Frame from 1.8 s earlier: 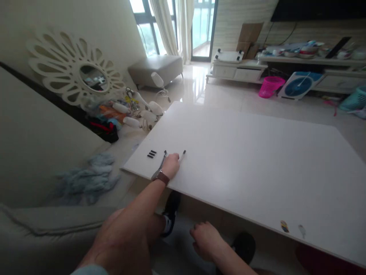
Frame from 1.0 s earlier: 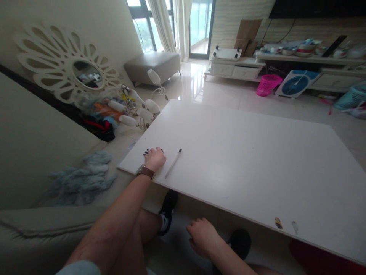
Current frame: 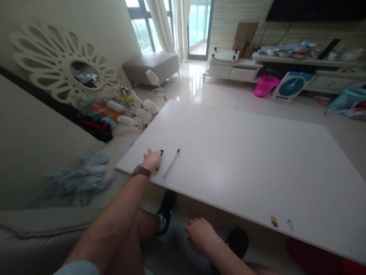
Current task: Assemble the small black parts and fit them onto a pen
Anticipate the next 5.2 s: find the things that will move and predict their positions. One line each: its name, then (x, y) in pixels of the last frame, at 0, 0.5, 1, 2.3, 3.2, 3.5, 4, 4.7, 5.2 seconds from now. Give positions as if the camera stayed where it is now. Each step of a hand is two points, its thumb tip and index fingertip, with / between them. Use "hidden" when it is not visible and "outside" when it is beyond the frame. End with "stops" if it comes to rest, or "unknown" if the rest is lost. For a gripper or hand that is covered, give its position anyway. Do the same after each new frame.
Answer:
clear tray of black razor cartridges: (164, 151) (175, 150) (209, 167) (200, 168) (205, 171) (210, 173) (208, 171) (206, 172) (197, 162)
left hand: (157, 159)/(158, 158) (176, 153)/(179, 149) (209, 173)/(212, 162) (208, 160)/(207, 162) (210, 165)/(214, 164) (218, 174)/(219, 167) (215, 174)/(217, 168) (212, 174)/(215, 170) (200, 164)/(204, 159)
right hand: (189, 240)/(189, 235) (190, 225)/(189, 224) (215, 170)/(217, 166) unknown

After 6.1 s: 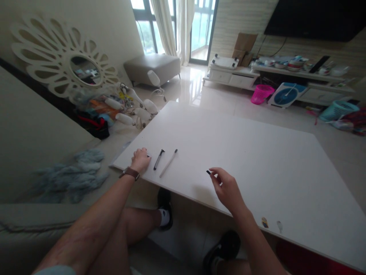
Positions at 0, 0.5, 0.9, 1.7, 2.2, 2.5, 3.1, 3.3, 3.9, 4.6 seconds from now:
black and silver razor handle: (158, 160) (160, 157) (180, 151) (223, 155) (221, 159) (223, 167) (223, 165) (225, 167) (224, 166) (222, 163)
black razor cartridge: (209, 173) (205, 174) (214, 175) (239, 158) (233, 158) (227, 161) (225, 161) (229, 163) (227, 160) (224, 159)
left hand: (151, 157)/(147, 152) (161, 160)/(158, 160) (178, 155)/(178, 155) (222, 154)/(225, 161) (222, 158)/(223, 169) (223, 165)/(221, 178) (225, 164)/(221, 175) (224, 166)/(221, 176) (224, 164)/(221, 175) (224, 161)/(223, 174)
right hand: (212, 176)/(209, 172) (209, 177)/(204, 174) (217, 179)/(211, 173) (237, 158)/(238, 158) (231, 161)/(234, 158) (229, 164)/(230, 163) (227, 163)/(227, 160) (230, 164)/(231, 163) (230, 161)/(232, 161) (228, 162)/(228, 160)

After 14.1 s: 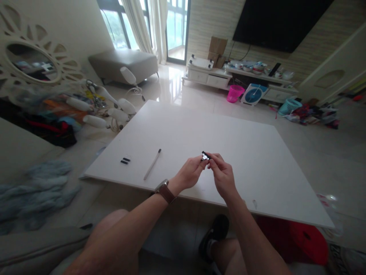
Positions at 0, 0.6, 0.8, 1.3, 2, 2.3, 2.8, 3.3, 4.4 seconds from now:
black and silver razor handle: (204, 159) (205, 159) (205, 159) (198, 170) (195, 171) (195, 170) (195, 171) (195, 172) hidden
black razor cartridge: (206, 154) (206, 154) (207, 155) (206, 156) (197, 153) (196, 152) (196, 153) (196, 153) hidden
left hand: (209, 160)/(207, 168) (209, 159)/(204, 170) (209, 159)/(204, 170) (207, 158)/(200, 169) (195, 158)/(189, 166) stops
right hand: (210, 160)/(205, 154) (211, 161)/(205, 153) (210, 162)/(208, 152) (208, 160)/(205, 153) (188, 170)/(191, 167) (189, 169)/(189, 166) (188, 169)/(189, 166) (188, 170)/(189, 167) (165, 222)/(157, 209)

